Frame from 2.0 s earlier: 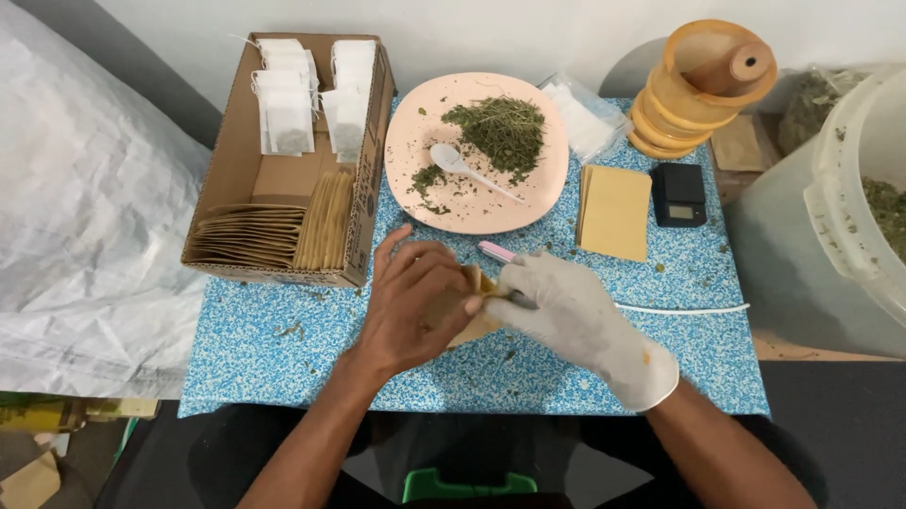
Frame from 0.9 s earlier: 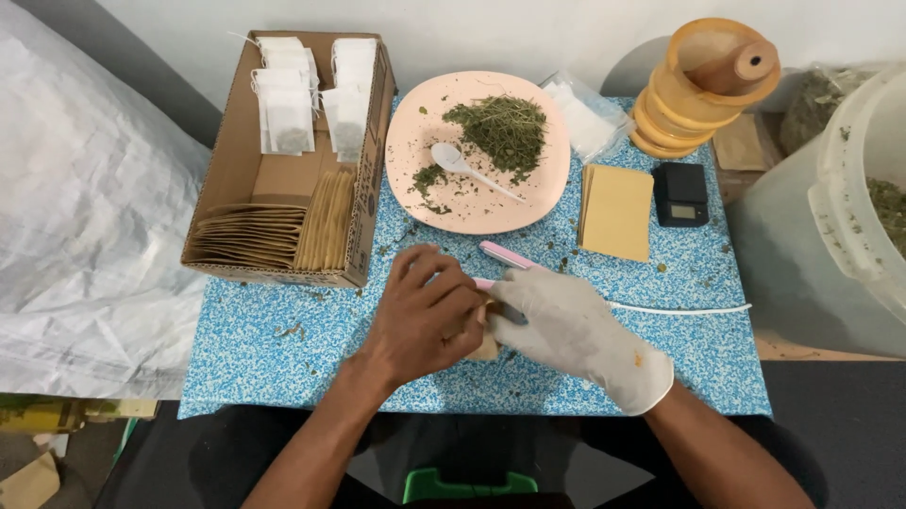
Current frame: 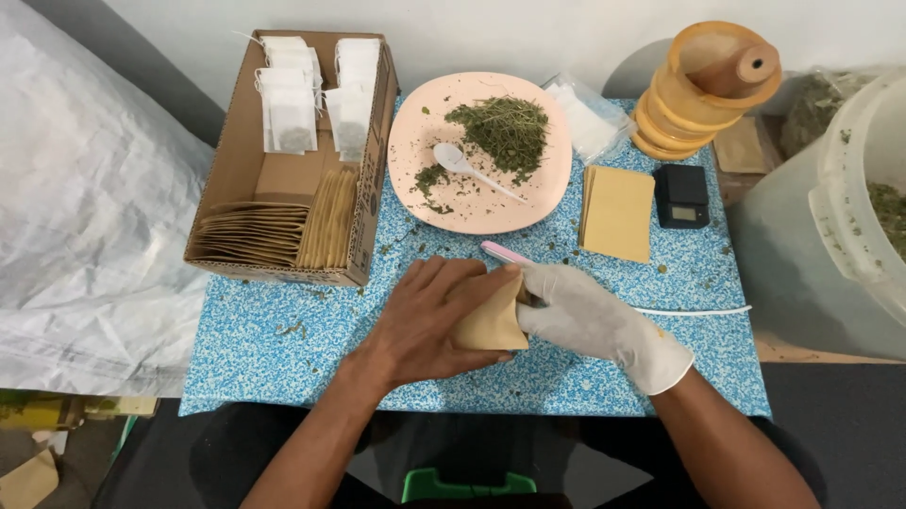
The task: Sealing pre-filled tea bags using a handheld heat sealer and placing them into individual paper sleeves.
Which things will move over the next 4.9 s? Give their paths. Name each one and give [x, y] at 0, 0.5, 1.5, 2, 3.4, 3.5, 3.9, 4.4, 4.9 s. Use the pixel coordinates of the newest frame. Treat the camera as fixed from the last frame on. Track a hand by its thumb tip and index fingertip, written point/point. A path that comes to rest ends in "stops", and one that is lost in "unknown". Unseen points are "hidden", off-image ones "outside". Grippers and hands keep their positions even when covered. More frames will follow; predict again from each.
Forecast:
brown paper sleeve: [488, 314] [496, 325] [477, 300] [476, 291] [472, 282] stops
white filled tea bag: hidden hidden [526, 283] [540, 263] [495, 258] [492, 257] [486, 262] [478, 263] hidden
left hand: [509, 353]/[516, 273] [515, 364]/[521, 286] [498, 330]/[489, 264] [506, 326]/[475, 252] [509, 310]/[459, 243] [507, 306]/[457, 244] [504, 297]/[455, 245] [495, 290]/[458, 249] [495, 292]/[466, 253]
right hand: [502, 306]/[514, 323] [483, 316]/[488, 315] [499, 298]/[494, 273] [553, 265]/[541, 239] [509, 267]/[503, 217] [500, 266]/[495, 241] [501, 263]/[488, 252] [491, 271]/[478, 255] [483, 293]/[471, 272]

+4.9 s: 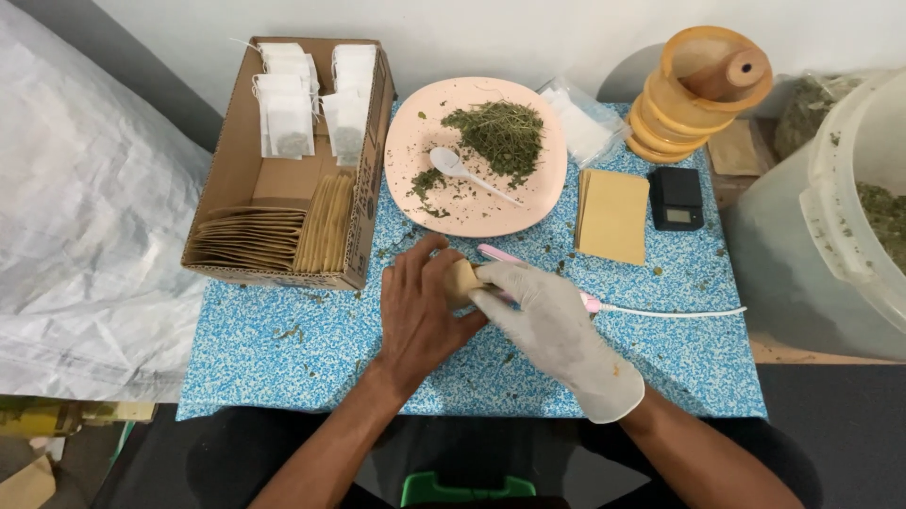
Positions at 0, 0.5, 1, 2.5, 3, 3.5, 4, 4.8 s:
brown paper sleeve: [462, 281] [446, 315] [454, 326] [464, 328] [476, 312] [455, 292] [459, 289] [470, 289]
left hand: [490, 296]/[461, 257] [459, 340]/[489, 284] [445, 348]/[485, 301] [455, 348]/[491, 296] [446, 328]/[486, 256] [472, 316]/[474, 242] [461, 276]/[505, 267] [474, 294]/[479, 281]
right hand: [477, 296]/[465, 276] [480, 325]/[457, 322] [466, 349]/[464, 343] [474, 343]/[477, 330] [487, 338]/[498, 324] [488, 300]/[471, 282] [471, 324]/[476, 283] [461, 301]/[456, 291]

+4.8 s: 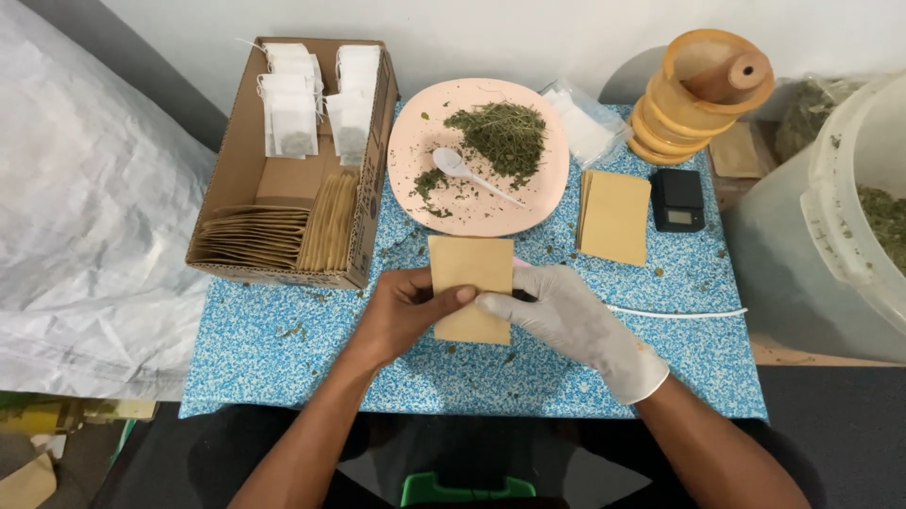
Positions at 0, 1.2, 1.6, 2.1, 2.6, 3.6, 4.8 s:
brown paper sleeve: [471, 288] [471, 319] [470, 320] [469, 323] [475, 296] [452, 274] [477, 304]
pink handheld heat sealer: [521, 266] [521, 266] [521, 266] [521, 266] [521, 266] [553, 256] [509, 271]
left hand: [475, 293]/[480, 280] [448, 282]/[453, 289] [455, 278]/[466, 280] [454, 275]/[466, 262] [473, 297]/[480, 281] [448, 271]/[455, 272] [473, 291]/[483, 289]
right hand: [463, 300]/[457, 290] [477, 292]/[472, 296] [479, 285]/[476, 294] [481, 283]/[480, 296] [498, 265]/[491, 270] [555, 278]/[559, 244] [512, 294]/[503, 252]

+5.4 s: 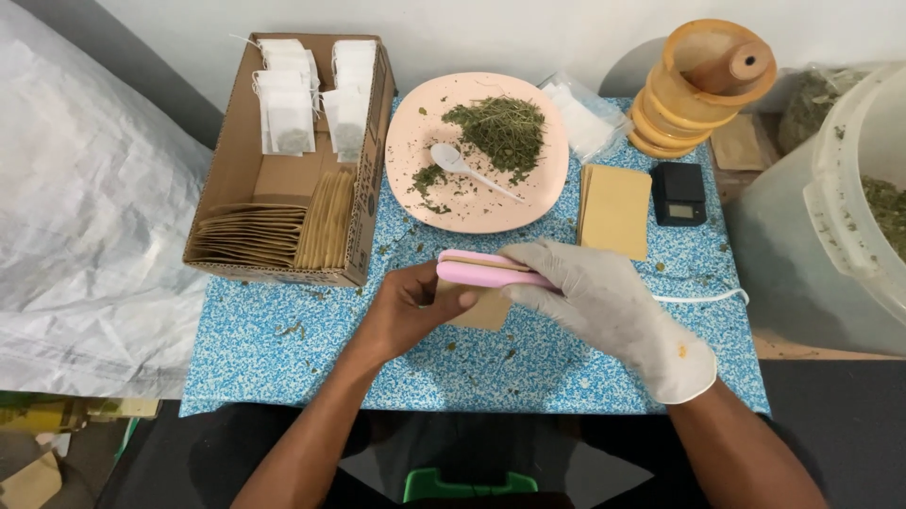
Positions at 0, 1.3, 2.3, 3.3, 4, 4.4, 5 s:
brown paper sleeve: [477, 301] hidden [474, 289] [479, 288] [462, 290] [485, 282] [476, 275]
pink handheld heat sealer: [497, 271] [497, 287] [482, 283] [490, 282] [483, 284] [490, 277] [493, 275]
left hand: [482, 298]/[486, 270] [470, 305]/[488, 284] [464, 297]/[478, 298] [473, 299]/[471, 295] [482, 302]/[501, 299] [458, 290]/[473, 289] [431, 279]/[429, 266]
right hand: [508, 290]/[497, 255] [497, 300]/[501, 285] [493, 301]/[484, 265] [494, 304]/[488, 269] [490, 302]/[493, 277] [495, 292]/[490, 265] [503, 291]/[492, 262]

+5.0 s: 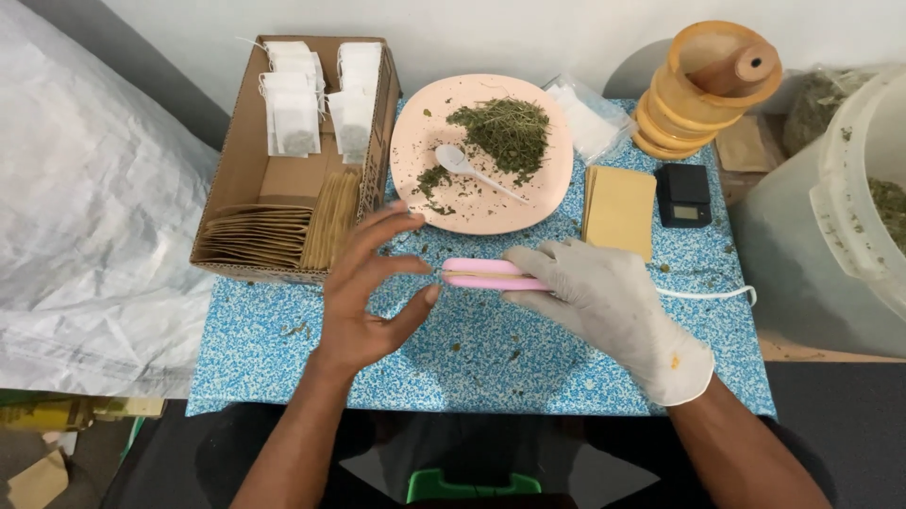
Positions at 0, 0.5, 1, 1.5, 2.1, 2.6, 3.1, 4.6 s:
brown paper sleeve: [481, 276] [470, 310] [467, 311] [468, 312] [480, 315] hidden hidden hidden
pink handheld heat sealer: [501, 276] [495, 283] [496, 283] [496, 283] [494, 292] [495, 301] [489, 296] [493, 302]
left hand: [437, 280]/[435, 267] [464, 300]/[475, 286] [465, 297]/[475, 290] [465, 299]/[476, 288] [471, 306]/[474, 257] [480, 317]/[497, 301] [482, 313]/[487, 307] [485, 329]/[493, 301]
right hand: [508, 292]/[497, 263] [505, 305]/[494, 264] [506, 305]/[494, 260] [506, 304]/[495, 260] [504, 311]/[489, 275] [494, 315]/[494, 294] [491, 315]/[495, 292] [497, 318]/[503, 299]

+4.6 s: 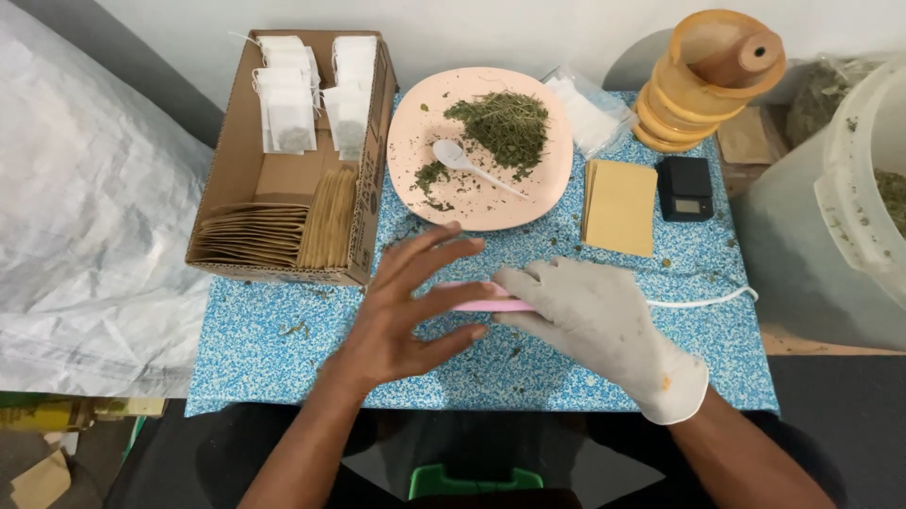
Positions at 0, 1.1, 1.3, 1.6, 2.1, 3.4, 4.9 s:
brown paper sleeve: hidden [476, 297] [479, 303] [476, 309] [476, 310] [472, 308] [442, 258]
pink handheld heat sealer: [493, 300] [510, 274] [511, 275] [510, 276] [508, 277] [510, 273] [525, 284]
left hand: [485, 327]/[492, 299] [448, 293]/[450, 252] [468, 295]/[479, 279] [468, 288]/[479, 285] [474, 289]/[485, 293] [463, 273]/[478, 285] [408, 244]/[434, 224]
right hand: [497, 316]/[503, 296] [516, 295]/[510, 259] [515, 300]/[509, 264] [513, 301]/[504, 267] [509, 304]/[502, 269] [505, 301]/[500, 258] [515, 308]/[516, 262]

